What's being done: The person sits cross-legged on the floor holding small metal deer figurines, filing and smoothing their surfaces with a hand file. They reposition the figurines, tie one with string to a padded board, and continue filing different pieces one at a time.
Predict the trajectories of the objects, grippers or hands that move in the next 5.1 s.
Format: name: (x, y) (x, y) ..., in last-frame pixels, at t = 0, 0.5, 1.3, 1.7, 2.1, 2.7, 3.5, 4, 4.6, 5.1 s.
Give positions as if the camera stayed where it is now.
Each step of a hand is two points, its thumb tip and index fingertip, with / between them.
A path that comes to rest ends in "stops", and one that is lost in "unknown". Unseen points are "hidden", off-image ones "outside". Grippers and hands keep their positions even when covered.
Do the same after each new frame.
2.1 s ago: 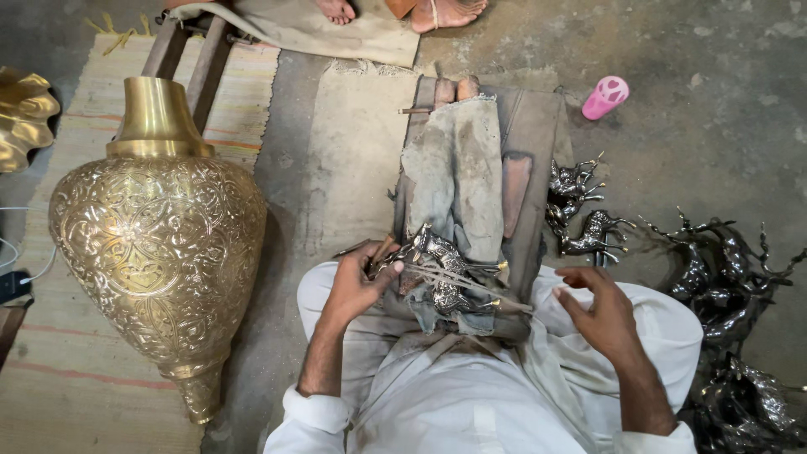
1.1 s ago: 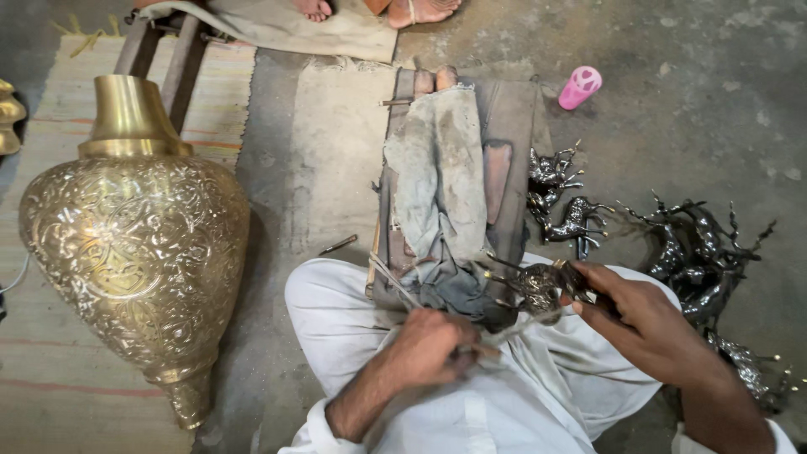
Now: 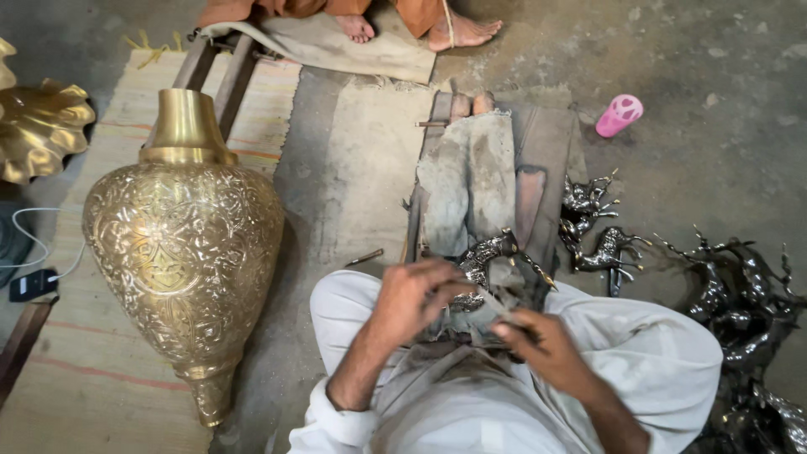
grey tie string: (492, 303) (468, 270) (462, 285) (463, 284) (462, 283) (464, 282) (509, 290) stops
small chisel: hidden hidden hidden hidden hidden hidden (373, 237) (489, 211) (517, 218) (521, 226)
dark wooden mallet stick: hidden hidden hidden hidden hidden hidden hidden hidden (638, 230) (680, 217)
left hand: (462, 285)/(472, 281) (398, 258)/(398, 238) (448, 225)/(455, 225) (424, 205)/(421, 212) (421, 236)/(424, 240) (415, 245)/(417, 238) (395, 252)/(384, 227) (501, 237)/(496, 218) (516, 232)/(515, 208) (528, 238)/(519, 223)
right hand: (497, 331)/(494, 332) (550, 286)/(558, 292) (543, 280)/(536, 260) (536, 287)/(539, 268) (538, 289)/(538, 270) (538, 286)/(537, 267) (520, 288)/(528, 272) (508, 262)/(511, 251) (613, 244)/(619, 229) (672, 240)/(662, 197)

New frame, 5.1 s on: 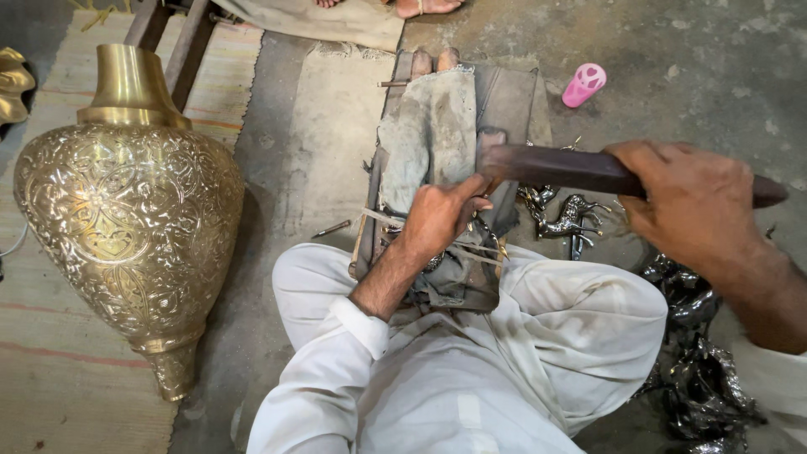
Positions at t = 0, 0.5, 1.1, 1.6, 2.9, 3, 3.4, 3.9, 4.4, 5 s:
small chisel: (483, 190) (488, 192) (488, 191) (478, 196) (461, 212) (467, 203) (481, 197) (494, 206) (491, 203) (507, 210)
dark wooden mallet stick: (630, 174) (637, 184) (627, 158) (628, 159) (618, 164) (625, 163) (636, 166) (649, 187) (682, 163) (655, 205)
left hand: (490, 202)/(481, 187) (491, 203)/(485, 186) (470, 209)/(481, 189) (481, 207)/(471, 195) (485, 208)/(470, 203) (486, 208)/(467, 201) (490, 207)/(477, 195) (483, 220)/(494, 199) (489, 218)/(486, 199) (478, 221)/(501, 203)
right hand: (623, 198)/(614, 155) (637, 203)/(634, 167) (642, 189)/(646, 156) (638, 181)/(626, 155) (620, 173)/(602, 148) (626, 174)/(608, 148) (645, 184)/(636, 149) (644, 201)/(640, 161) (652, 190)/(692, 173) (654, 231)/(670, 202)

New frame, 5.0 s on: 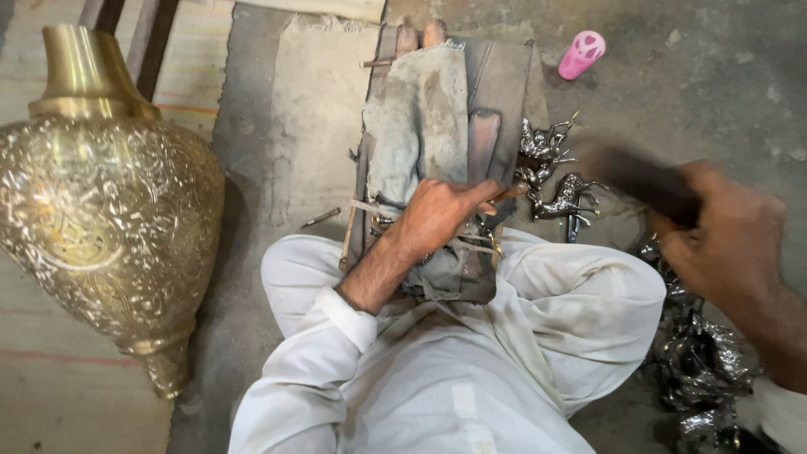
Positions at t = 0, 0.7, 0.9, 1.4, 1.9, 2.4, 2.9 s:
small chisel: (502, 195) (474, 168) (476, 174) (481, 173) (484, 169) (481, 174) (484, 182)
dark wooden mallet stick: (656, 187) (617, 182) (626, 140) (644, 152) (651, 119) (648, 140) (628, 140)
left hand: (472, 207)/(496, 189) (474, 185)/(470, 160) (468, 186)/(481, 157) (468, 186)/(478, 164) (483, 185)/(475, 163) (479, 192)/(470, 173) (483, 199)/(477, 179)
right hand: (654, 214)/(671, 183) (599, 207)/(624, 174) (620, 179)/(636, 138) (642, 168)/(645, 136) (640, 154)/(666, 129) (639, 159)/(663, 133) (647, 173)/(638, 138)

